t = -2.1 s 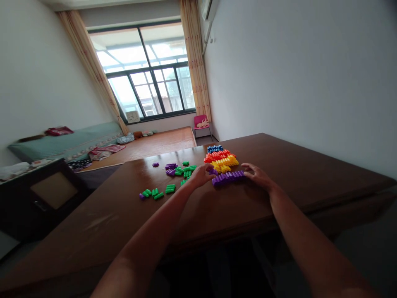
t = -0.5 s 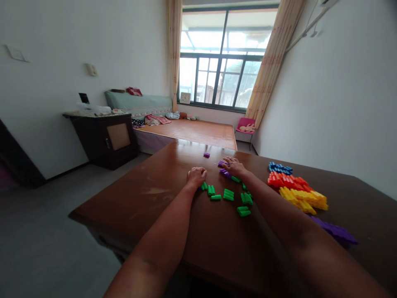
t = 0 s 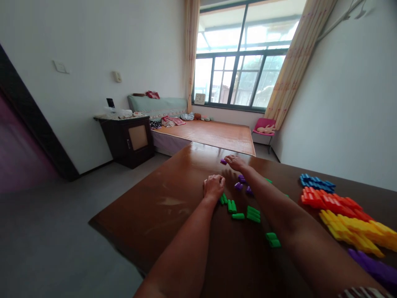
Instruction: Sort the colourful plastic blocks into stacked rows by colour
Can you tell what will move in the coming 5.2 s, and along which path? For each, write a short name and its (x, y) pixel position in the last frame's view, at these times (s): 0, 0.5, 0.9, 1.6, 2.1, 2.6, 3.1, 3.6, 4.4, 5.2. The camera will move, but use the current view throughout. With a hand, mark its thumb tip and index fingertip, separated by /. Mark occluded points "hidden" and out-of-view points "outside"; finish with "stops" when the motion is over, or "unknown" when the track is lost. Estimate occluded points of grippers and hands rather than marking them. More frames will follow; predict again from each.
purple plastic block: (223, 161) (237, 169) (255, 180) outside outside outside outside outside outside hidden
purple plastic block: (239, 186) (239, 186) (239, 186) (250, 187) outside outside hidden hidden hidden hidden
purple plastic block: hidden hidden hidden (258, 191) (258, 191) (258, 191) (257, 191) (257, 191) (245, 182) outside
purple plastic block: hidden hidden hidden (260, 205) (260, 205) (260, 205) (260, 205) (260, 205) (262, 198) outside
left hand: (224, 178)/(224, 181) (225, 179)/(224, 181) (229, 180)/(233, 178) (242, 187)/(240, 178) outside outside/(378, 244) (264, 189)/(264, 182) (251, 192)/(252, 188) (250, 185)/(247, 178) outside

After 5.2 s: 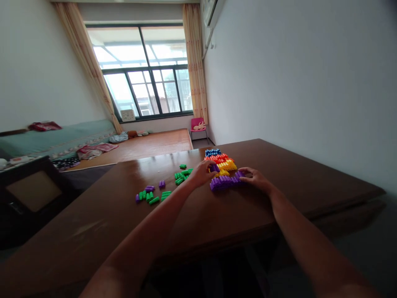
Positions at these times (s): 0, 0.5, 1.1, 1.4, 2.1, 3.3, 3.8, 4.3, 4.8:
purple plastic block: (213, 168) (233, 175) hidden hidden hidden hidden hidden hidden hidden
purple plastic block: (150, 189) (150, 189) (150, 189) (150, 189) hidden (183, 179) (221, 197) (225, 195) (225, 195)
purple plastic block: (162, 184) (162, 184) (162, 184) (162, 184) (163, 186) (249, 171) (231, 194) stops
left hand: (215, 174)/(216, 166) (236, 180)/(236, 173) (163, 176)/(163, 174) unknown
right hand: (240, 179)/(238, 171) (245, 171)/(240, 169) (259, 166)/(253, 165) (241, 170)/(237, 165) (164, 189)/(159, 187) (247, 177)/(247, 171) (235, 199)/(232, 192) (238, 193)/(235, 189) (197, 199)/(192, 198)

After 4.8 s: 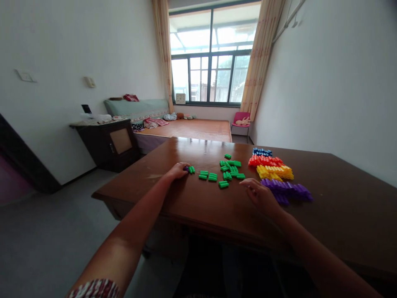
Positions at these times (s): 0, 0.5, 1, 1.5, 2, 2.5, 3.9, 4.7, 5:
purple plastic block: (185, 168) (225, 173) (291, 198) (273, 195) (287, 198) stops
green plastic block: (213, 177) (213, 177) (213, 177) (213, 177) (219, 178) (224, 174) (309, 177) (307, 173) (307, 173)
green plastic block: (203, 175) (203, 174) (203, 174) (203, 173) (214, 175) (216, 176) hidden hidden hidden
left hand: (187, 173)/(190, 168) (223, 178)/(229, 167) (215, 176)/(218, 171) (205, 181)/(203, 166) (219, 184)/(223, 174) (220, 181)/(221, 175) (220, 163)/(223, 158) (232, 171)/(232, 168) (231, 170)/(235, 160)
right hand: (247, 188)/(241, 185) (230, 179)/(228, 176) (293, 198)/(293, 196) (276, 191)/(274, 190) (222, 188)/(225, 182) (223, 178)/(223, 171) (314, 173)/(318, 172) (309, 168)/(308, 165) (311, 166)/(312, 162)

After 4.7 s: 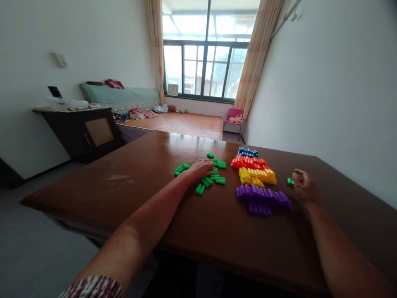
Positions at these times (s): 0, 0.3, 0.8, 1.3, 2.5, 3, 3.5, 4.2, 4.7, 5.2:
green plastic block: hidden (210, 168) (225, 162) (308, 183) (297, 179) stops
green plastic block: hidden hidden hidden (214, 161) (214, 161) (216, 163) (254, 170) (303, 182) stops
left hand: (212, 174)/(213, 171) (211, 173)/(216, 162) (231, 169)/(227, 157) (205, 158)/(205, 153) (201, 159)/(206, 157) (215, 163)/(218, 160) (249, 171)/(257, 171) (203, 158)/(207, 158) (198, 160)/(199, 158) (220, 175)/(222, 170)
right hand: (294, 175)/(294, 171) (297, 173)/(298, 168) (227, 162)/(223, 158) (316, 178)/(317, 178) (285, 178)/(298, 175) (288, 167)/(295, 160) (259, 168)/(252, 162) (308, 178)/(304, 180) (313, 175)/(310, 173) (309, 174)/(306, 170)

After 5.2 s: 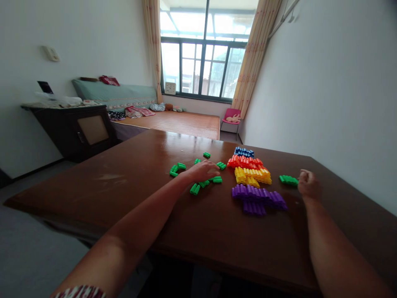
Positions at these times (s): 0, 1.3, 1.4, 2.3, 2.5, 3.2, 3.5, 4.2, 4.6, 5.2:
green plastic block: (217, 180) (304, 184) (310, 184) stops
green plastic block: hidden (213, 158) (211, 159) (239, 172) (271, 165) (286, 185) stops
green plastic block: hidden hidden hidden (203, 165) (203, 165) (203, 165) (203, 161) (211, 164) (238, 173) (294, 187)
left hand: (216, 175)/(218, 170) (217, 162)/(217, 156) (215, 163)/(215, 157) (236, 177)/(242, 168) (227, 170)/(231, 163) (201, 162)/(201, 159) (201, 164)/(204, 157) (209, 167)/(215, 161) (235, 178)/(243, 169) (204, 162)/(206, 160)

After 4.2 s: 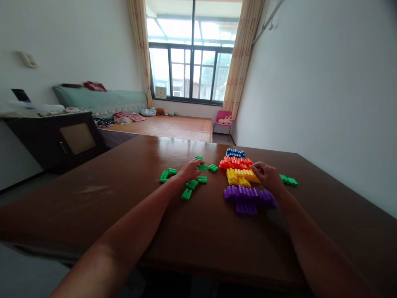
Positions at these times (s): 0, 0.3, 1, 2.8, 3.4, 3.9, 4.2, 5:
green plastic block: (202, 168) (228, 176) (284, 185) stops
green plastic block: hidden (188, 174) hidden (187, 176) (214, 171) (303, 182) (295, 187) (296, 188)
left hand: (201, 171)/(206, 165) (225, 180)/(233, 171) (195, 166)/(198, 164) (186, 173)/(193, 171) (213, 171)/(214, 167) (202, 164)/(204, 162) (193, 164)/(196, 163) (216, 170)/(218, 164)
right hand: (250, 168)/(251, 169) (231, 177)/(231, 173) (281, 181)/(289, 188) (291, 173)/(293, 177) (235, 173)/(234, 170) (296, 176)/(296, 181) (297, 184)/(299, 189) (265, 165)/(264, 164)

